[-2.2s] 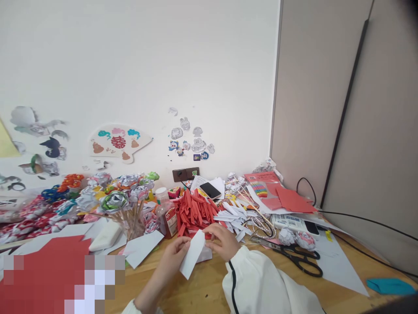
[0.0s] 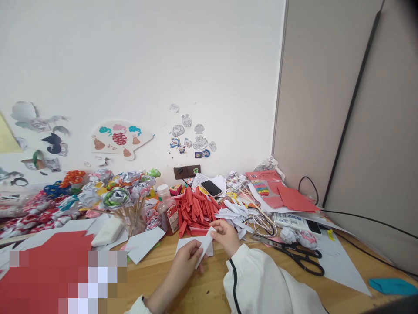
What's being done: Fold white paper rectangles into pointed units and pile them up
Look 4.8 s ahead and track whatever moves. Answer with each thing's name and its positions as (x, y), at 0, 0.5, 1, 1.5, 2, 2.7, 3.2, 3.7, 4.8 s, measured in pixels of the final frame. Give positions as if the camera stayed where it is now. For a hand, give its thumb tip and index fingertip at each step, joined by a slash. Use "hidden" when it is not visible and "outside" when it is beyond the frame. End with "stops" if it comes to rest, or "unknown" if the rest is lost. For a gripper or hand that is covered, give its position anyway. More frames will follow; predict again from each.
white folded paper piece: (204, 247) (205, 248) (206, 246) (205, 243) (204, 246) (199, 258) (198, 256) (196, 253) (204, 263)
left hand: (204, 247)/(205, 254) (204, 248)/(207, 255) (208, 257)/(209, 251) (207, 263)/(209, 249) (208, 255)/(206, 258) (205, 244)/(208, 250) (205, 243)/(201, 248) (199, 240)/(197, 247) (198, 239)/(199, 244)
right hand: (210, 232)/(211, 226) (208, 235)/(211, 228) (207, 242)/(209, 230) (210, 236)/(211, 226) (211, 229)/(208, 230) (206, 235)/(206, 232) (207, 234)/(205, 238) (206, 235)/(202, 240) (204, 244)/(200, 242)

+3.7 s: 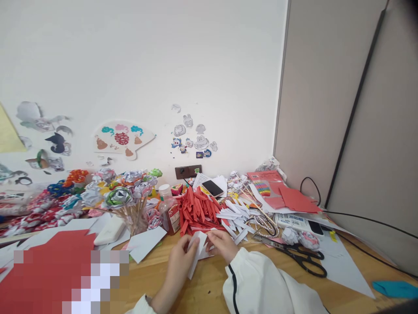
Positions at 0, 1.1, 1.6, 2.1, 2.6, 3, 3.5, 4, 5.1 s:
white folded paper piece: (197, 253) (206, 263) (205, 267) (209, 270) (211, 265) (203, 230) (204, 229) (206, 231) (203, 240)
left hand: (200, 239)/(199, 247) (200, 239)/(200, 243) (201, 240)/(200, 245) (203, 244)/(203, 248) (201, 248)/(201, 254) (197, 238)/(193, 237) (202, 241)/(199, 238) (205, 244)/(204, 244) (208, 248)/(208, 242)
right hand: (208, 234)/(204, 240) (206, 244)/(201, 242) (204, 247)/(200, 246) (206, 244)/(206, 249) (206, 245)/(205, 245) (205, 248)/(199, 244) (204, 244)/(205, 243) (206, 245)/(207, 244) (209, 249)/(205, 228)

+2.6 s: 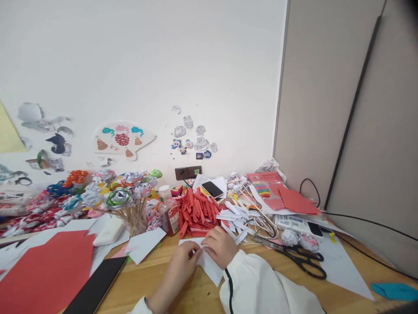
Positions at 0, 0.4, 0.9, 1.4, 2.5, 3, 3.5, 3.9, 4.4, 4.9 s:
white folded paper piece: (210, 266) (202, 232) (203, 230) (205, 232) (202, 241) (201, 255) stops
left hand: (200, 249)/(201, 255) (197, 239)/(192, 239) (201, 242)/(199, 239) (204, 245)/(204, 245) (208, 249)/(208, 243) (205, 243)/(206, 248) (203, 242)/(202, 250) (201, 242)/(200, 248) (202, 242)/(203, 241) (203, 242)/(204, 248)
right hand: (205, 246)/(204, 246) (204, 249)/(198, 245) (203, 245)/(204, 244) (205, 246)/(206, 246) (208, 250)/(204, 230) (208, 233)/(204, 237) (207, 236)/(203, 243) (206, 239)/(202, 241) (209, 233)/(204, 239) (204, 242)/(205, 243)

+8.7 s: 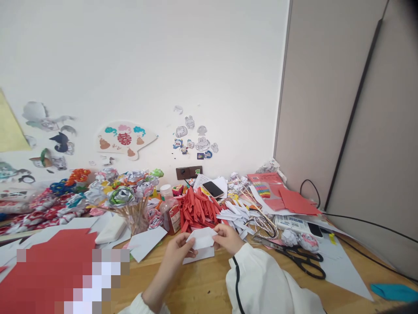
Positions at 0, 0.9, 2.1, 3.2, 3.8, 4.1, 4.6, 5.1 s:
white folded paper piece: (202, 238) (203, 242) (204, 240) (204, 247) (206, 249) stops
left hand: (199, 238)/(195, 240) (197, 235)/(199, 238) (198, 237)/(197, 235) (204, 245)/(202, 246) (203, 243)/(201, 246) (204, 243)/(201, 249) (202, 245)/(201, 250) (206, 248)/(201, 254)
right hand: (210, 238)/(212, 236) (212, 235)/(209, 234) (213, 234)/(210, 231) (207, 245)/(206, 245) (207, 245)/(208, 245) (207, 247)/(206, 246) (210, 244)/(205, 242) (209, 242)/(205, 235)

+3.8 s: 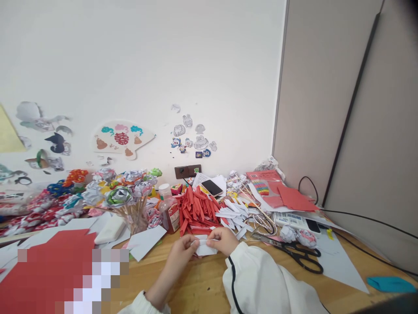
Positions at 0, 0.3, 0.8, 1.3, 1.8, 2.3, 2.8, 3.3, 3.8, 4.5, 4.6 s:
white folded paper piece: (205, 247) (204, 248) (205, 248) (206, 247) (199, 239) (200, 237) (202, 238) (201, 238) (200, 241) (203, 243) (203, 245)
left hand: (202, 241)/(200, 244) (203, 241)/(201, 247) (201, 243)/(200, 248) (205, 246)/(201, 252) (201, 239)/(197, 240) (199, 236)/(196, 235) (196, 235)/(194, 239) (193, 237)/(194, 233) (196, 239)/(196, 236) (199, 242)/(196, 245) (201, 243)/(198, 248)
right hand: (206, 243)/(207, 243) (206, 245)/(205, 244) (209, 242)/(204, 241) (208, 240)/(204, 234) (205, 252)/(201, 243) (208, 240)/(205, 244) (211, 238)/(208, 244) (211, 236)/(206, 232) (210, 237)/(205, 235) (209, 239)/(207, 243) (207, 243)/(205, 245)

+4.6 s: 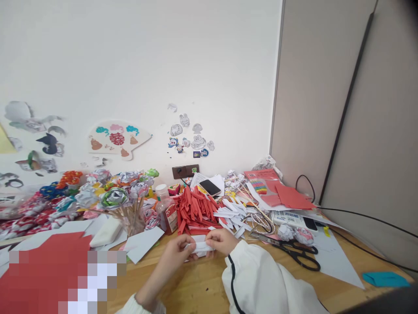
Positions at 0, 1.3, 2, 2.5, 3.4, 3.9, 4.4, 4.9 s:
left hand: (199, 244)/(196, 248) (201, 246)/(200, 244) (201, 244)/(199, 246) (199, 245)/(199, 245) (200, 245)/(199, 245) (201, 246)/(200, 238) (196, 240)/(196, 240) (196, 237)/(195, 232)
right hand: (205, 244)/(204, 246) (206, 241)/(207, 245) (205, 241)/(207, 244) (205, 244)/(204, 244) (203, 243)/(203, 242) (206, 239)/(207, 236) (203, 243)/(203, 238) (205, 237)/(208, 235)

